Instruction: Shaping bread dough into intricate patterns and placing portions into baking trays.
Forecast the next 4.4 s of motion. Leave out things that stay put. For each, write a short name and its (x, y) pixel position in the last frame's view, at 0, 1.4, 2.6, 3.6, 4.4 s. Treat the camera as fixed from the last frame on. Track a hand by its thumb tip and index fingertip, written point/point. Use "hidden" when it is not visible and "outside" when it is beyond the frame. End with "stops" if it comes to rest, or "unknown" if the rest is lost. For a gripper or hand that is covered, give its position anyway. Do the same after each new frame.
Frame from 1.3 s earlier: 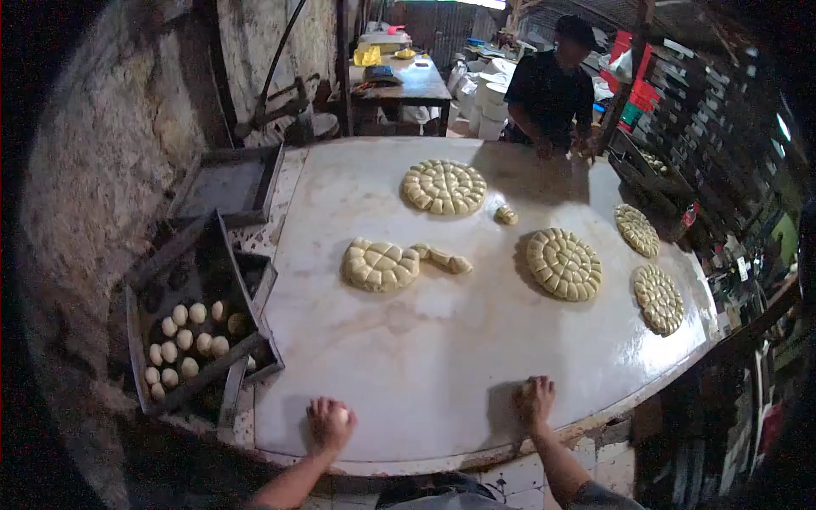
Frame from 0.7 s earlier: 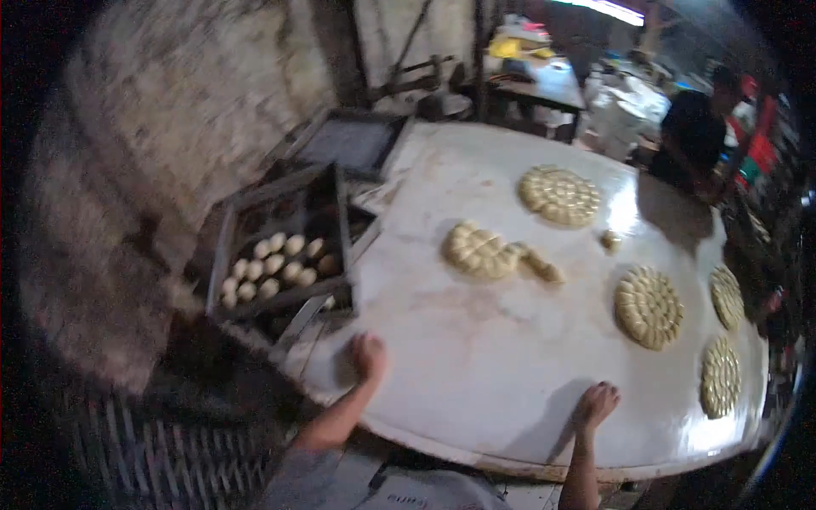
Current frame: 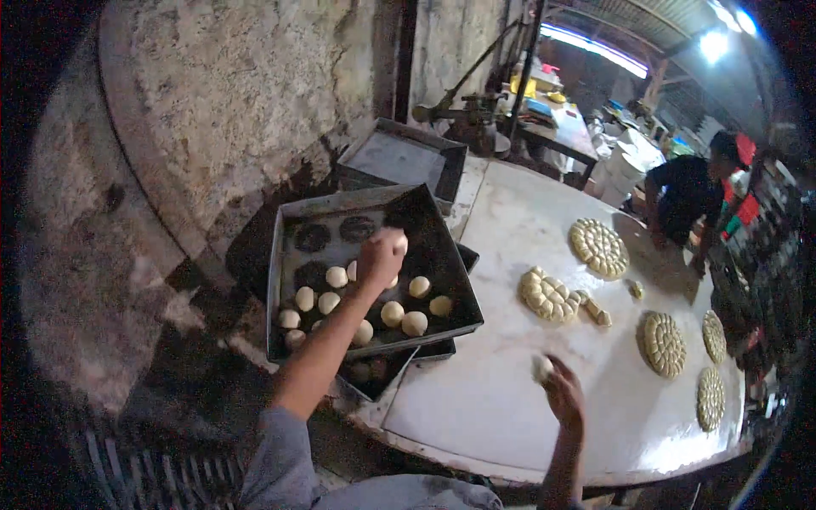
dough ball: (543, 368) (433, 255) stops
dough ball: (592, 307) (586, 307) (511, 376) (480, 381) (443, 291)
dough ball: (603, 317) (591, 320) (605, 395) (622, 399) (486, 219)
left hand: (405, 249)/(396, 234) (493, 392)/(485, 374) (525, 376)/(522, 375) (477, 374)/(476, 371) (455, 301)/(450, 291)
right hand: (552, 373)/(547, 356) (580, 319)/(584, 316) (609, 398)/(614, 395) (613, 395)/(618, 392) (482, 239)/(496, 210)

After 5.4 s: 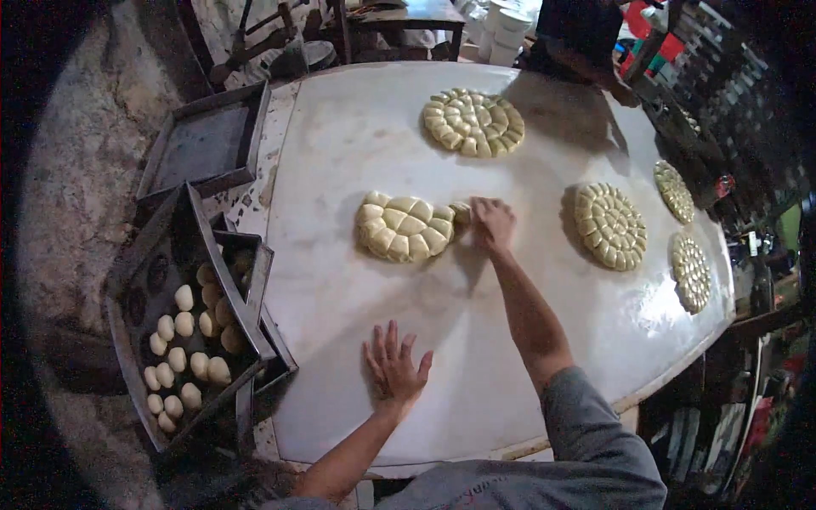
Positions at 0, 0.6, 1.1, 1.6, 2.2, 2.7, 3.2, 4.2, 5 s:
dough ball: hidden (426, 400) (421, 414) (437, 411) (342, 405) (236, 433) (134, 357) stops
dough ball: (467, 213) (538, 341) (558, 387) (541, 369) (583, 341) (545, 367) (116, 293) (140, 342) (140, 342)
dough ball: hidden hidden hidden hidden hidden hidden hidden (351, 208) (371, 389)
left hand: (432, 356)/(415, 340) (439, 388)/(437, 380) (429, 408)/(418, 397) (435, 397)/(431, 398) (355, 384)/(352, 386) (251, 432)/(250, 410) (200, 441)/(206, 418) (353, 209)/(336, 209) (373, 389)/(371, 387)
right hand: (477, 217)/(479, 205) (539, 338)/(538, 336) (550, 390)/(554, 383) (539, 364)/(543, 355) (579, 337)/(582, 333) (538, 356)/(537, 349) (126, 317)/(118, 285) (528, 334)/(532, 331) (490, 402)/(496, 388)

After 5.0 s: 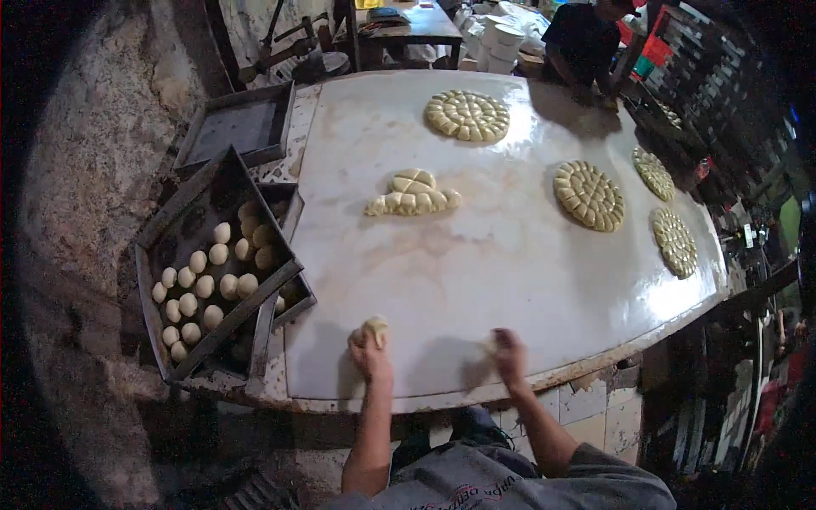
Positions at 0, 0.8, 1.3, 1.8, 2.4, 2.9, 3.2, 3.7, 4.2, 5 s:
dough ball: (375, 331) (377, 335) (344, 336) (163, 253) (168, 261) stops
dough ball: (491, 346) (566, 305) (568, 295) (478, 307) (189, 244) stops
dough ball: (375, 207) (375, 207) (375, 207) (375, 207) (375, 207) (360, 214) (365, 241) (382, 341) (405, 288) (339, 335)
dough ball: hidden hidden hidden hidden hidden (384, 214) (378, 238) (429, 350) (524, 274) (573, 292)
left hand: (376, 331)/(374, 332) (385, 322)/(379, 319) (355, 327)/(350, 330) (177, 259)/(168, 245) (325, 407)/(334, 388) (377, 214)/(362, 212) (382, 251)/(373, 244) (380, 323)/(384, 320) (417, 284)/(416, 285) (350, 328)/(347, 329)
right hand: (486, 347)/(490, 335) (557, 303)/(564, 295) (554, 291)/(558, 285) (491, 297)/(495, 281) (252, 212)/(257, 192) (532, 330)/(537, 326) (513, 316)/(517, 312) (454, 356)/(453, 339) (521, 274)/(529, 269) (560, 286)/(564, 281)

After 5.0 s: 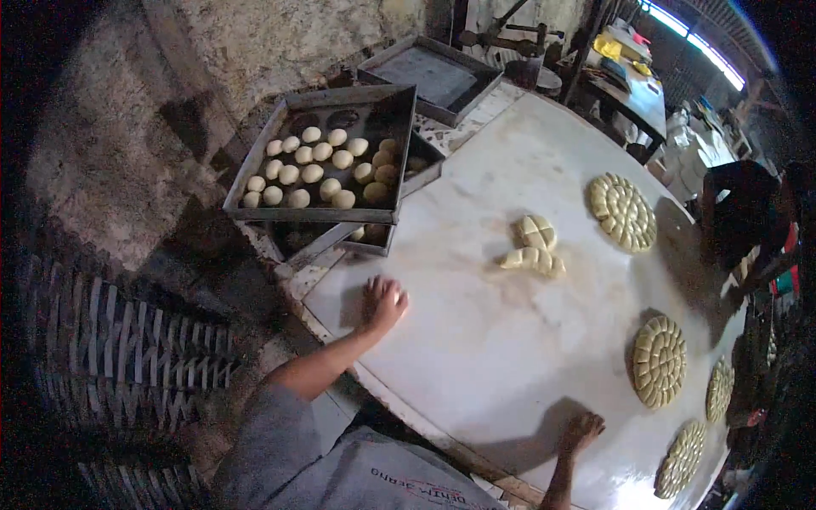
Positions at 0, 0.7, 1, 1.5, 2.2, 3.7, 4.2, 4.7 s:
dough ball: (393, 296) (370, 173) (364, 133) stops
dough ball: (580, 430) (458, 201) (443, 43) (403, 131) stops
dough ball: (511, 260) (511, 260) (511, 260) (511, 260) (480, 345) (402, 342) (327, 217) (273, 123)
dough ball: hidden hidden hidden (533, 257) (502, 324) (549, 437) (529, 429) (351, 64)
left hand: (406, 299)/(402, 297) (373, 127)/(370, 117) (320, 201)/(355, 193) (455, 317)/(462, 302) (476, 354)/(481, 342) (413, 333)/(410, 332) (335, 231)/(353, 223) (265, 183)/(291, 175)
right hand: (577, 417)/(583, 415) (473, 226)/(484, 207) (422, 49)/(439, 41) (566, 382)/(568, 384) (492, 334)/(503, 331) (553, 419)/(556, 417) (545, 412)/(547, 411) (319, 73)/(341, 55)

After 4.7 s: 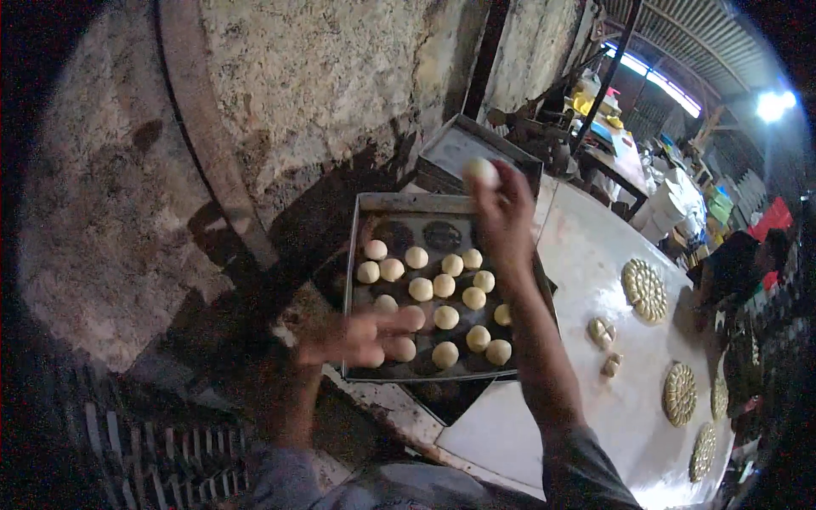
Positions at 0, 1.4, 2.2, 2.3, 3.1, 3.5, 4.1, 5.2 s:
dough ball: (609, 368) (565, 458) (518, 454) (501, 410) (520, 462) (399, 233) (421, 237) (421, 237)
dough ball: (616, 360) (588, 471) (603, 479) (626, 462) (606, 421) (584, 380) (446, 242) (446, 242)
left hand: (403, 350)/(419, 327) (557, 466)/(557, 455) (520, 442)/(517, 442) (510, 408)/(508, 406) (520, 461)/(522, 458) (412, 235)/(404, 217) (486, 463)/(501, 460) (624, 374)/(620, 368)
right hand: (471, 195)/(488, 169) (590, 463)/(587, 465) (595, 476)/(603, 466) (618, 456)/(623, 452) (609, 452)/(613, 450) (588, 377)/(585, 368) (557, 250)/(559, 246) (634, 414)/(634, 405)

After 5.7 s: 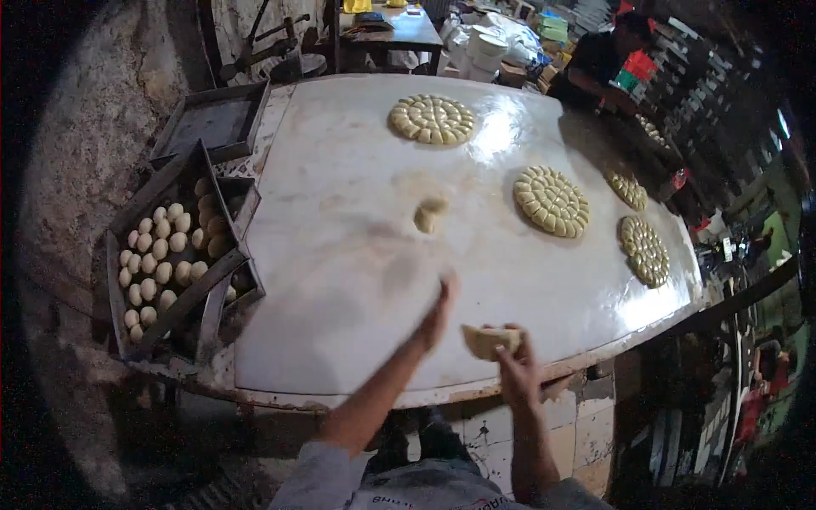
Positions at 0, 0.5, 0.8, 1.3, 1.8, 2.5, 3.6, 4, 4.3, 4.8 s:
dough ball: (479, 339) (366, 320) (414, 317) (399, 319) (318, 358) (120, 199) hidden hidden hidden hidden
dough ball: (506, 340) (523, 322) (485, 310) (507, 303) (511, 309) (170, 88) hidden hidden hidden hidden
dough ball: (425, 221) (433, 223) (433, 223) (433, 223) (433, 223) hidden (444, 221) (337, 339) (318, 285) (296, 294)
dough ball: (435, 205) (452, 214) (452, 214) (452, 214) (452, 214) (452, 214) (452, 228) (514, 322) (506, 283) (523, 295)
left hand: (436, 279)/(439, 272) (369, 321)/(357, 311) (418, 315)/(415, 313) (401, 316)/(398, 315) (328, 350)/(336, 342) (120, 312)/(128, 274) (463, 242)/(457, 238) (353, 347)/(346, 340) (328, 285)/(318, 282) (307, 283)/(302, 282)
right hand: (498, 349)/(508, 326) (517, 316)/(524, 303) (479, 307)/(483, 302) (501, 296)/(505, 292) (505, 304)/(511, 295) (157, 101)/(172, 73) (509, 328)/(517, 325) (508, 318)/(505, 314) (480, 292)/(488, 284) (511, 295)/(514, 292)

